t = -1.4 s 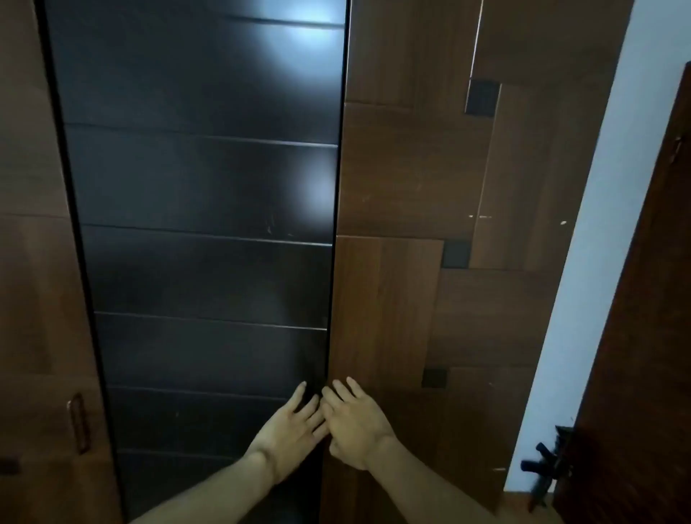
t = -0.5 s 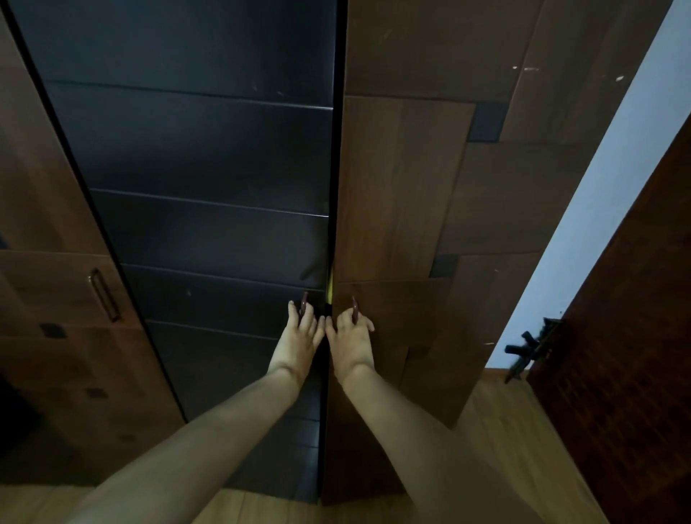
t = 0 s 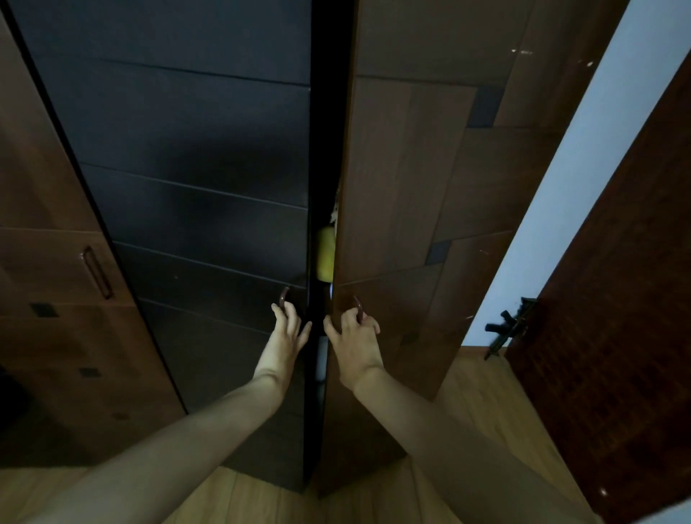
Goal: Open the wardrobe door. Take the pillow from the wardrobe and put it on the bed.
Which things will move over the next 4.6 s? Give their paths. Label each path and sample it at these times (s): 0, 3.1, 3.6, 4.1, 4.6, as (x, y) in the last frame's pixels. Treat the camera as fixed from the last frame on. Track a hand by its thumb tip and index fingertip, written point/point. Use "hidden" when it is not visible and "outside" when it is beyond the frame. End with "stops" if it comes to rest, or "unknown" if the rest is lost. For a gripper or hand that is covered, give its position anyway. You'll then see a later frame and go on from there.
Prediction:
black wardrobe door: (194, 167) outside outside hidden hidden
brown wooden wardrobe door: (448, 173) (680, 233) stops
beige woven pillow with blue trim: hidden (419, 220) (419, 220) (409, 228) (408, 229)
left hand: (282, 357)/(315, 315) (208, 369)/(211, 329) (315, 257)/(323, 206) (390, 230)/(375, 172) (391, 227)/(381, 168)
right hand: (346, 365)/(329, 311) (318, 344)/(327, 304) (345, 264)/(361, 225) (378, 233)/(411, 170) (388, 224)/(411, 187)

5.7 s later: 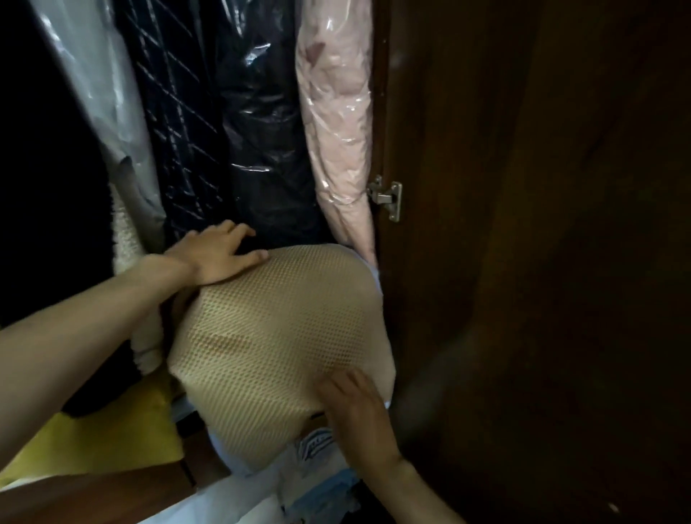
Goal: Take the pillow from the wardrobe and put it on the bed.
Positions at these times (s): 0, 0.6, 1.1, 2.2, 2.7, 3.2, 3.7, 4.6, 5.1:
beige woven pillow with blue trim: (286, 340) (289, 366) (304, 373) outside hidden hidden hidden hidden hidden
left hand: (270, 253)/(251, 237) (309, 293)/(299, 265) (296, 297)/(282, 284) outside/(660, 488) unknown
right hand: (328, 402)/(320, 400) (243, 418)/(339, 350) (286, 435)/(355, 419) unknown

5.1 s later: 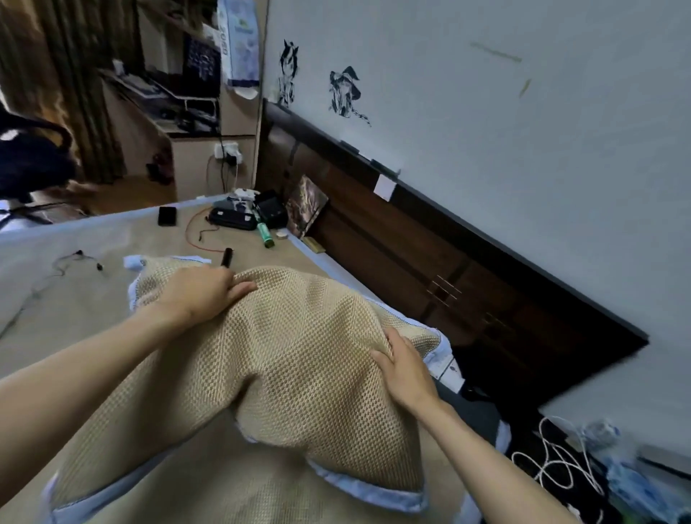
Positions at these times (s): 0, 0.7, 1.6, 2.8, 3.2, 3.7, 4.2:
beige woven pillow with blue trim: (265, 367) (265, 324) (302, 264) (334, 258) (333, 264) (334, 283) (334, 287)
left hand: (258, 284)/(221, 293) (234, 260)/(206, 275) (289, 204)/(265, 208) (340, 216)/(324, 218) (338, 222)/(327, 225) (324, 264)/(325, 254) (318, 256)/(317, 247)
right hand: (374, 350)/(375, 332) (334, 278)/(332, 272) (359, 246)/(358, 234) (376, 278)/(378, 270) (373, 276)/(381, 270) (354, 285)/(372, 285) (355, 292)/(373, 291)

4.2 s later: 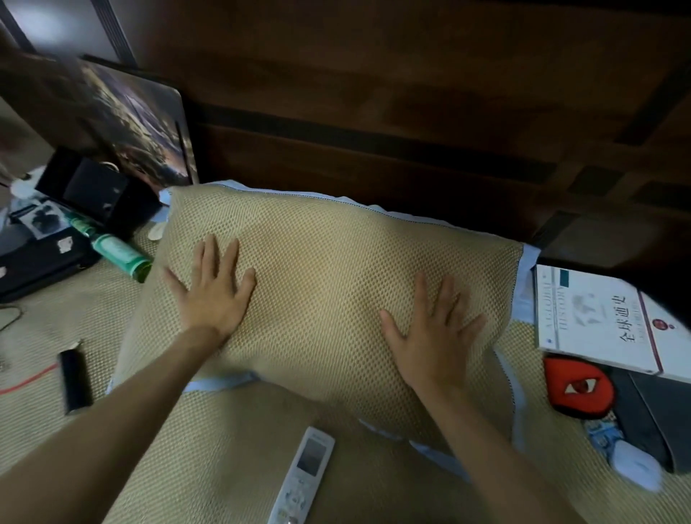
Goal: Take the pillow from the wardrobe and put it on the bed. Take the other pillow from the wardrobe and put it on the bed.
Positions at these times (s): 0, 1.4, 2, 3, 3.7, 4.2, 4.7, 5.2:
left hand: (248, 268)/(233, 239) (228, 231)/(213, 209) (246, 289)/(241, 255) outside unknown
right hand: (388, 310)/(425, 275) (411, 263)/(426, 238) (345, 394)/(364, 327) outside unknown

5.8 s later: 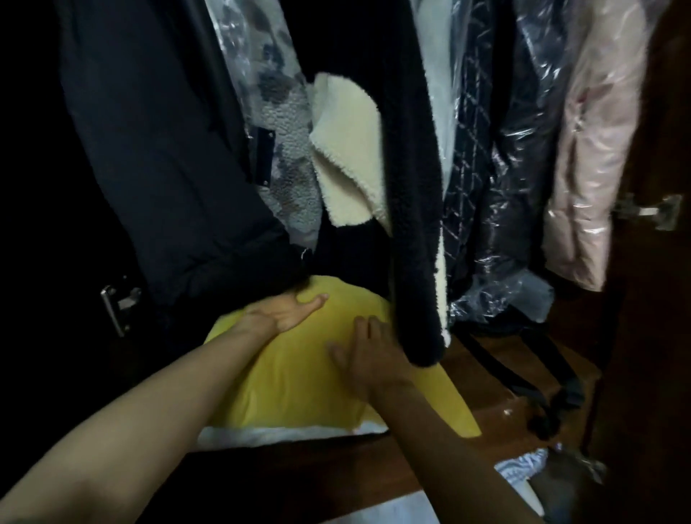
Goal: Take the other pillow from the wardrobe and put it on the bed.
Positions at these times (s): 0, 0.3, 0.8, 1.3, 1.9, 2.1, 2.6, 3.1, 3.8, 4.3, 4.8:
yellow velvet pillow: (318, 362) (334, 378) (355, 409) (372, 452) outside outside hidden hidden hidden hidden hidden
left hand: (329, 295)/(299, 286) (344, 317)/(308, 297) (361, 332)/(329, 342) (396, 385)/(357, 377) outside outside unknown
right hand: (328, 342)/(360, 315) (349, 357)/(395, 337) (384, 372)/(403, 341) (421, 414)/(424, 367) outside outside unknown

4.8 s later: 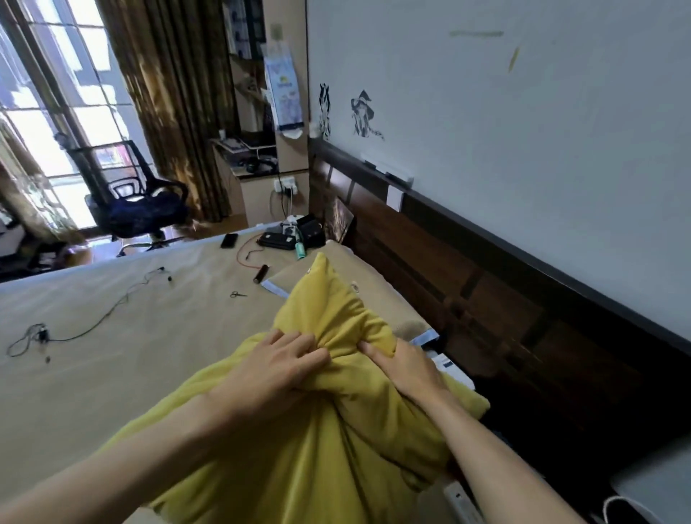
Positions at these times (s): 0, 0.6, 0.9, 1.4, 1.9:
yellow velvet pillow: (318, 405) (379, 249) (380, 244) (376, 214) (384, 224)
left hand: (308, 386)/(322, 364) (308, 276)/(320, 244) (322, 255)/(329, 229) (327, 238)/(325, 228) (318, 253)/(318, 245)
right hand: (360, 343)/(383, 357) (352, 215)/(376, 224) (362, 199)/(380, 208) (365, 179)/(377, 188) (380, 204)/(394, 198)

